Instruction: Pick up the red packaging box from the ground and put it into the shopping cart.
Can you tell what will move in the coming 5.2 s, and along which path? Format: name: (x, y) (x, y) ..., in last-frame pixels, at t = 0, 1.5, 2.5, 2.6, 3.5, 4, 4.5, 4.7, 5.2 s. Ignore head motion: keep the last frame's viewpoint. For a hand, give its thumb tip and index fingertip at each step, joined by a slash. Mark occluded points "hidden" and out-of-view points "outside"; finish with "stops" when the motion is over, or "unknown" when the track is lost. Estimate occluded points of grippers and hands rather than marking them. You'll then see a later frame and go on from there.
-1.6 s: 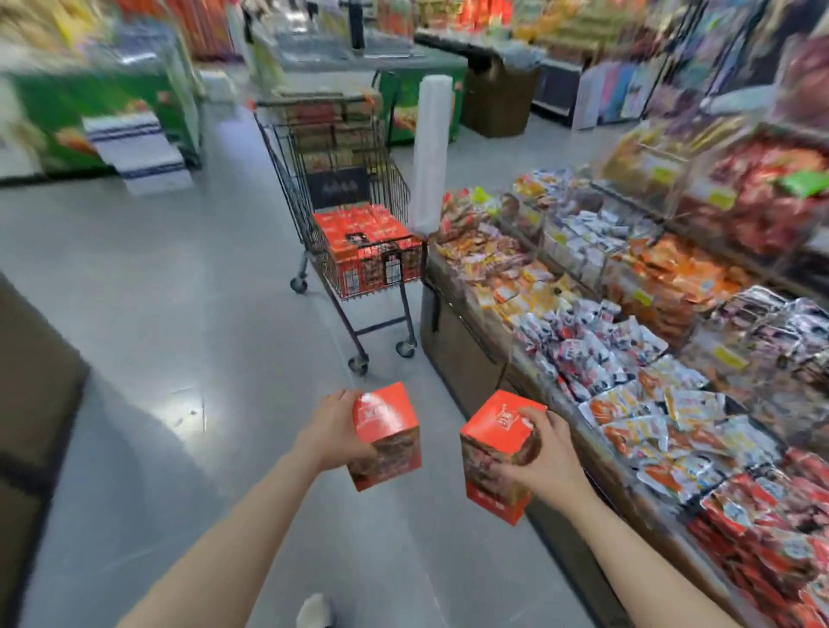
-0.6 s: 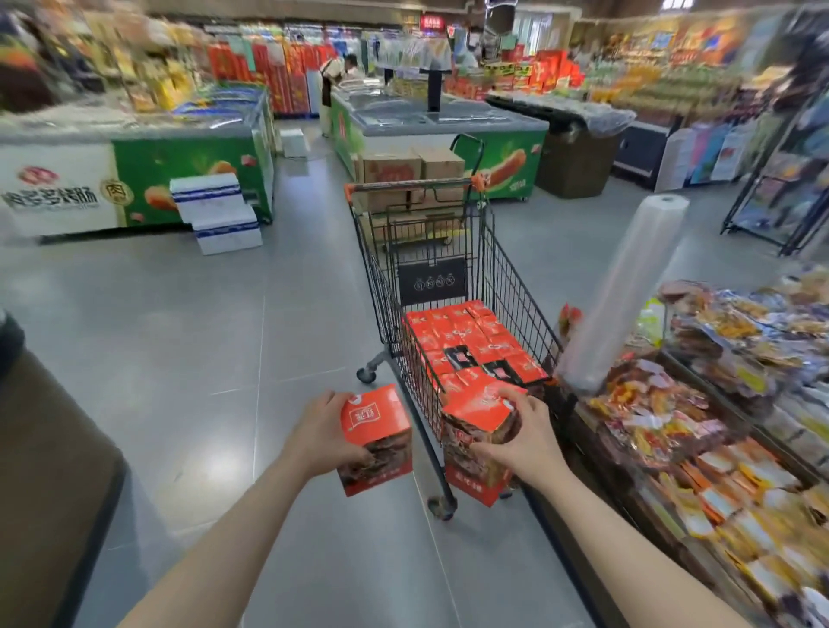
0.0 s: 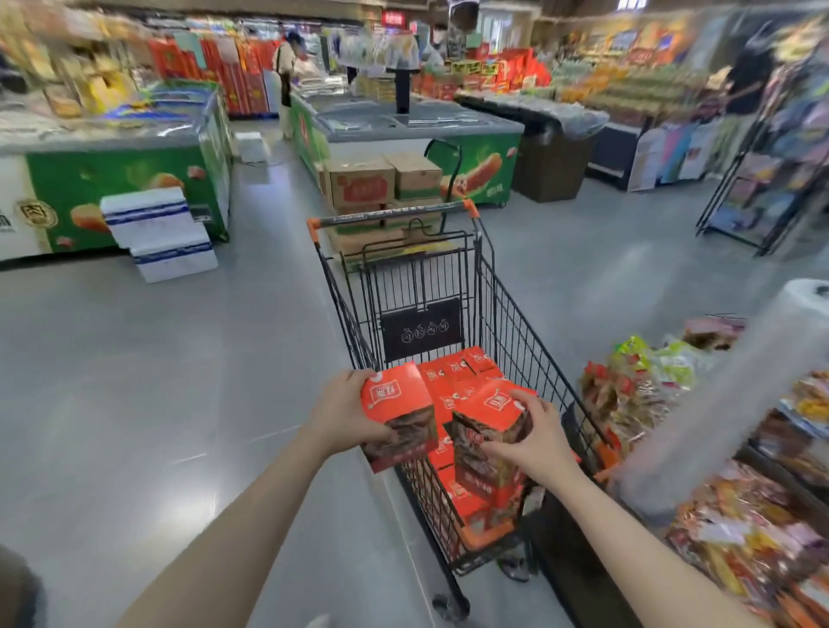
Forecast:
red packaging box: (398, 414) (476, 339) (482, 345) stops
red packaging box: (491, 440) (507, 401) (480, 379) (471, 382) (460, 377) (452, 354) stops
black wire shopping cart: (447, 382) (447, 382) (447, 382) (447, 382) (447, 382) (447, 382) (452, 408) (440, 418) (405, 467)
left hand: (397, 433)/(378, 373) (465, 328)/(486, 313) (453, 334)/(478, 322) (449, 336)/(476, 324) (466, 326)/(483, 313) (539, 388)/(575, 370) (517, 402)/(559, 383) (498, 414)/(544, 398) (443, 477)/(501, 469)
right hand: (479, 447)/(502, 392) (486, 342)/(523, 338) (462, 334)/(497, 330) (460, 337)/(491, 334) (481, 340)/(500, 336) (523, 475)/(564, 493) (486, 517)/(528, 536) (456, 540)/(497, 560) outside

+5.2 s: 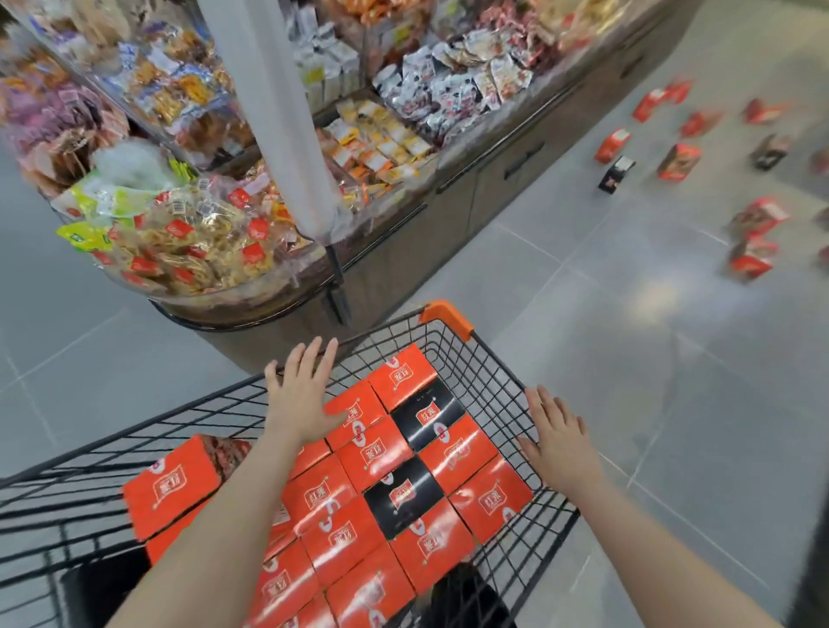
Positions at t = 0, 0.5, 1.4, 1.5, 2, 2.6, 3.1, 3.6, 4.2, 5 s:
black wire shopping cart: (317, 499) (430, 459) (522, 286) (526, 267) (546, 207) (554, 157) (551, 128) (561, 107) (658, 50) (658, 50)
left hand: (350, 410)/(329, 337) (459, 377)/(438, 303) (536, 227)/(519, 167) (538, 213)/(522, 154) (549, 164)/(530, 110) (553, 126)/(534, 77) (540, 106)/(524, 57) (544, 81)/(521, 54) (753, 41)/(736, 34) outside
right hand: (520, 437)/(533, 388) (618, 386)/(632, 339) (654, 232)/(660, 195) (653, 218)/(659, 181) (649, 167)/(653, 133) (640, 128)/(641, 95) (624, 103)/(623, 71) (631, 82)/(628, 60) outside outside

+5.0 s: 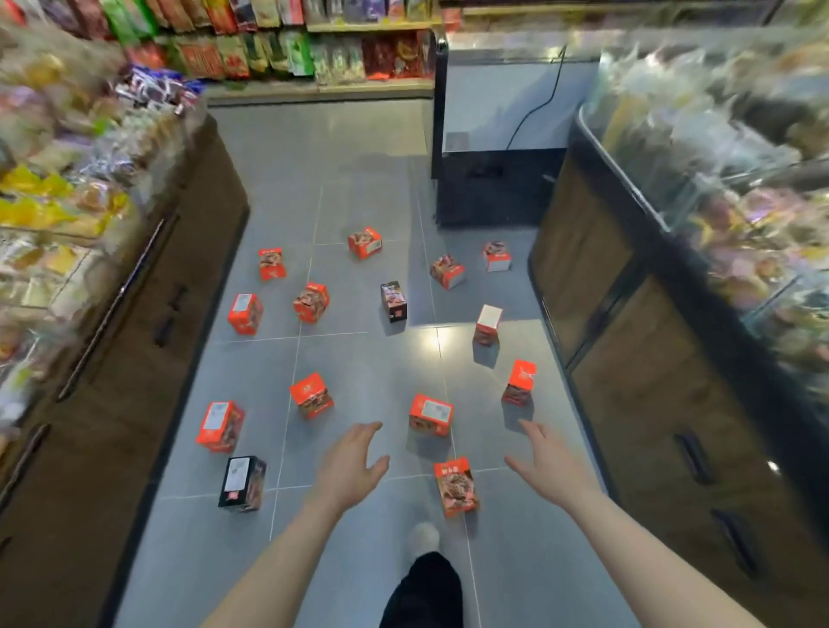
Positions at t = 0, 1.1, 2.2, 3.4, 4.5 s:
red packaging box: (455, 487) (451, 480) (396, 404) (343, 381) outside
red packaging box: (431, 414) (431, 414) (426, 395) (396, 347) outside
left hand: (389, 456)/(378, 427) (414, 499)/(408, 488) (407, 416)/(380, 406) (356, 383)/(319, 371) outside
right hand: (506, 453)/(522, 418) (430, 483)/(451, 456) (413, 390)/(426, 388) (394, 339)/(385, 316) outside

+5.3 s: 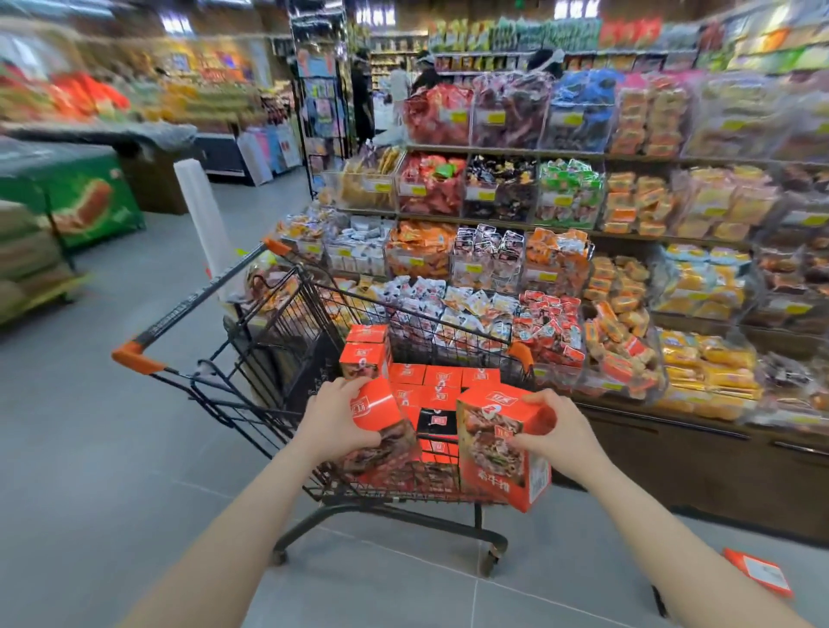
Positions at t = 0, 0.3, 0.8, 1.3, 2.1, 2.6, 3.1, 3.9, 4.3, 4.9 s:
red packaging box: (380, 427) (380, 378) (368, 381) (362, 384) (355, 382) stops
red packaging box: (501, 444) (478, 381) (444, 376) (408, 389) (349, 408) stops
left hand: (381, 436)/(368, 376) (380, 382)/(366, 338) (364, 389)/(370, 355) (358, 395)/(368, 368) (332, 404)/(334, 399) (346, 352)/(340, 353) (485, 302)/(483, 299) outside outside outside
right hand: (510, 441)/(522, 404) (484, 381)/(492, 352) (445, 374)/(457, 353) (409, 392)/(418, 366) (357, 416)/(359, 375) (377, 367)/(379, 349) (527, 339)/(540, 323) outside outside outside

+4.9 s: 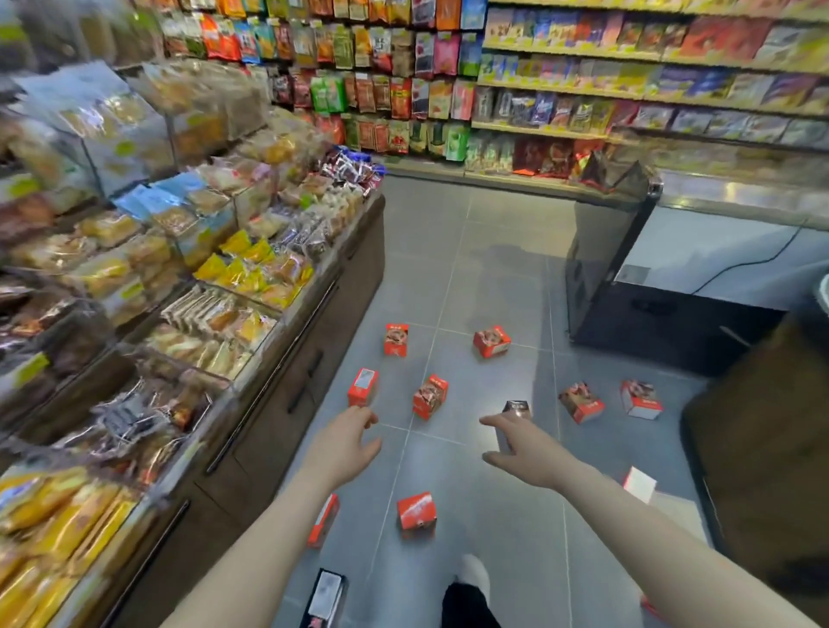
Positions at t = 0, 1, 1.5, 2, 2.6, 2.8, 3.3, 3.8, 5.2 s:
red packaging box: (416, 513) (413, 515) (408, 528) (370, 542) (342, 484) (341, 463) (312, 471) outside hidden
black packaging box: (324, 599) (324, 599) (324, 599) (325, 598) (285, 539) (293, 518) (290, 612) hidden hidden
left hand: (379, 436)/(376, 419) (365, 551)/(356, 553) (359, 584)/(352, 583) outside/(305, 613) (304, 567)/(260, 558) (318, 531)/(267, 536) (321, 606)/outside unknown
right hand: (483, 453)/(481, 417) (414, 514)/(399, 486) (407, 525)/(385, 500) (380, 537)/(349, 518) (341, 487)/(312, 454) (348, 462)/(304, 429) (329, 473)/(247, 455) outside unknown

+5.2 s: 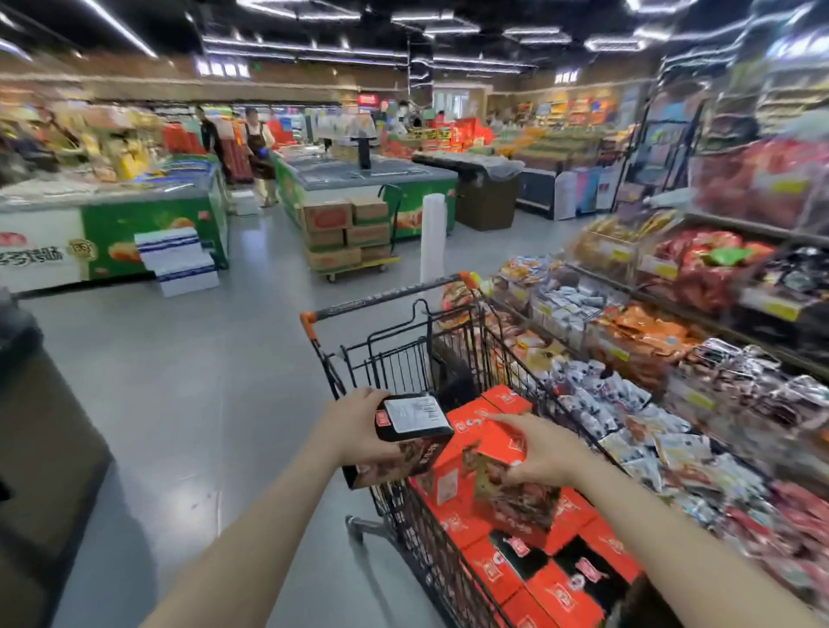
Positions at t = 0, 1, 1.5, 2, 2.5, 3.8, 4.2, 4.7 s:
red packaging box: (510, 479) (526, 424) (521, 404) hidden hidden (531, 408) hidden hidden
black packaging box: (403, 436) (469, 380) (474, 378) (530, 382) (541, 422) (506, 430) hidden hidden
left hand: (404, 448)/(393, 395) (457, 382)/(464, 365) (462, 384)/(472, 361) (505, 381)/(523, 337) (524, 425)/(556, 401) (517, 404)/(529, 396) (646, 487)/(682, 483) unknown
right hand: (503, 481)/(489, 413) (519, 436)/(539, 410) (510, 415)/(534, 389) (531, 402)/(565, 372) (538, 432)/(592, 406) (550, 449)/(568, 432) (680, 627)/outside unknown

